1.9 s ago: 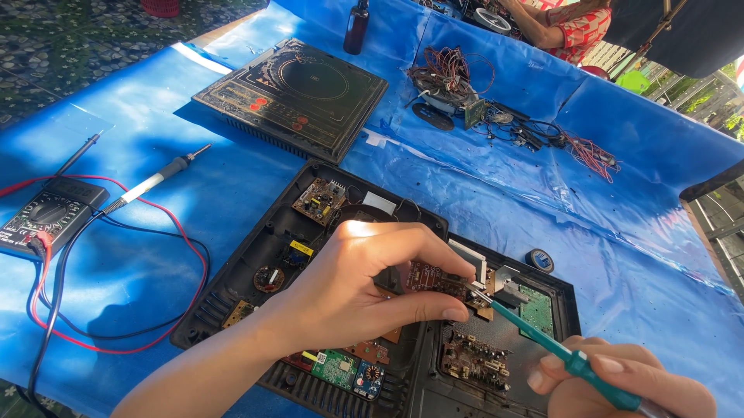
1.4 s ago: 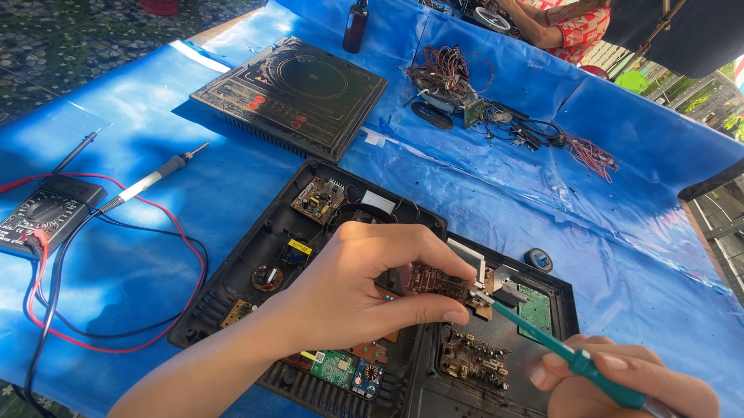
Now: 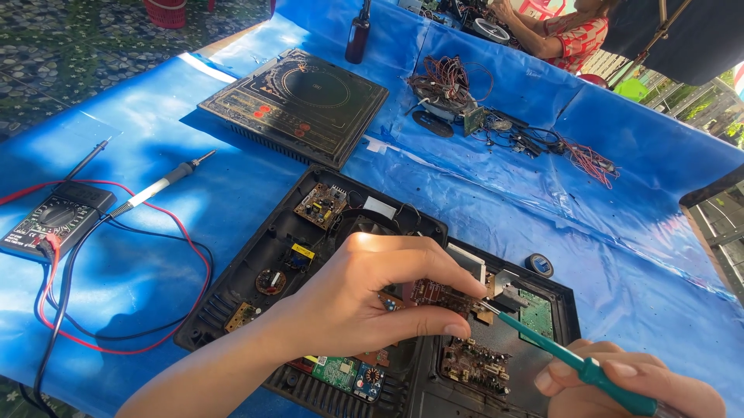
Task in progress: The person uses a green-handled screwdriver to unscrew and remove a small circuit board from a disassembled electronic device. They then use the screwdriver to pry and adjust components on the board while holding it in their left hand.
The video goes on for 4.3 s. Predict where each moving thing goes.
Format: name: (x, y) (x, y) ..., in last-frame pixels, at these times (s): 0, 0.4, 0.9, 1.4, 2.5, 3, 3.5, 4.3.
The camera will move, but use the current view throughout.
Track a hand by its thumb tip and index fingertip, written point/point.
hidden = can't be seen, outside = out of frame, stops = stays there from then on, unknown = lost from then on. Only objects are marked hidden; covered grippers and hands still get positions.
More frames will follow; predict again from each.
small reddish-brown circuit board: (436, 298) (425, 303) stops
left hand: (463, 329)/(480, 290) (462, 337)/(478, 300) (462, 340)/(484, 305) (455, 339)/(480, 300) (456, 338)/(483, 305) (455, 338)/(483, 304) (457, 339)/(484, 306) (452, 340)/(462, 303)
right hand: (636, 398)/(613, 349) (630, 406)/(616, 356) (610, 395)/(584, 365) (589, 416)/(626, 361) (560, 398)/(609, 358) (591, 401)/(603, 360) (559, 403)/(599, 360) (570, 413)/(618, 355)

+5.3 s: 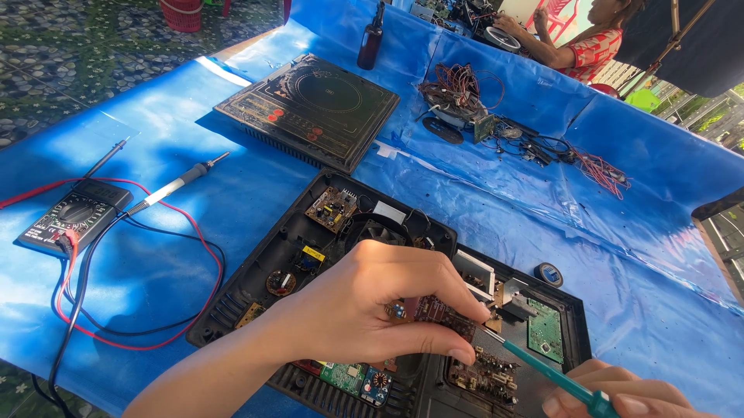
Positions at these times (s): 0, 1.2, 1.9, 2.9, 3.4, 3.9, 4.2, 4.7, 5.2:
right hand: (590, 406)/(595, 383) (607, 413)/(589, 381) outside/(598, 382) outside/(621, 376) outside/(610, 377) outside/(616, 378) outside/(618, 379) outside/(615, 379) (590, 416)/(626, 381)

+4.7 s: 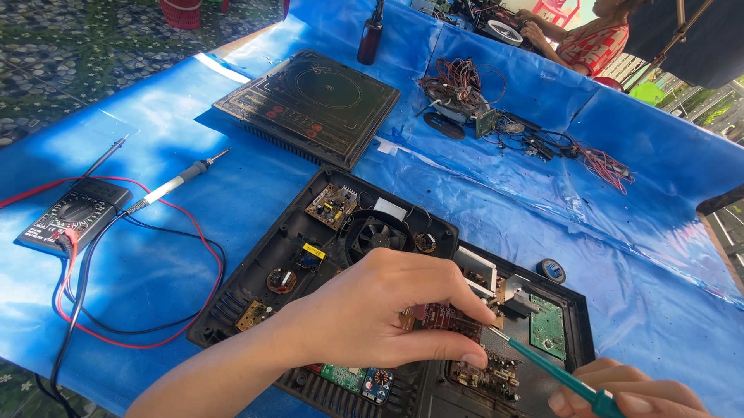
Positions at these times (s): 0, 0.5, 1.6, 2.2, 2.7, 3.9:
green-handled screwdriver: (600, 401) (604, 399) (601, 397) (604, 396) (594, 397) (583, 376)
small reddish-brown circuit board: (442, 318) (440, 317) (441, 317) (440, 313) (436, 311) (437, 302)
left hand: (475, 356)/(491, 324) (474, 354)/(490, 321) (475, 354)/(490, 320) (473, 347)/(485, 315) (471, 354)/(484, 317) (470, 339)/(483, 303)
right hand: outside/(618, 377) (593, 414)/(630, 379) outside/(636, 374) (606, 416)/(645, 379) outside/(627, 371) (647, 407)/(613, 360)

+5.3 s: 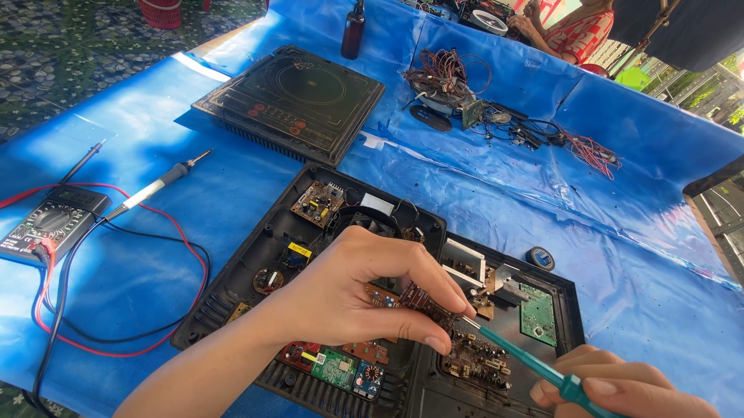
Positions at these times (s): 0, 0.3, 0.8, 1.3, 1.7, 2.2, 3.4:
green-handled screwdriver: (568, 387) (571, 375) (558, 348) (553, 342) (515, 328) (530, 334) (530, 338)
small reddish-brown circuit board: (416, 301) (409, 300) (421, 280) (411, 302) (397, 294) (407, 293) (409, 294)
left hand: (443, 342)/(459, 304) (442, 346)/(450, 303) (448, 309)/(463, 258) (439, 338)/(435, 289) (430, 325)/(417, 285) (433, 328)/(433, 279) (436, 329)/(429, 280)
right hand: outside/(590, 361) (609, 394)/(579, 361) (617, 378)/(592, 344) (611, 363)/(622, 347) (507, 347)/(517, 305) (531, 369)/(543, 308) (530, 364)/(537, 312)

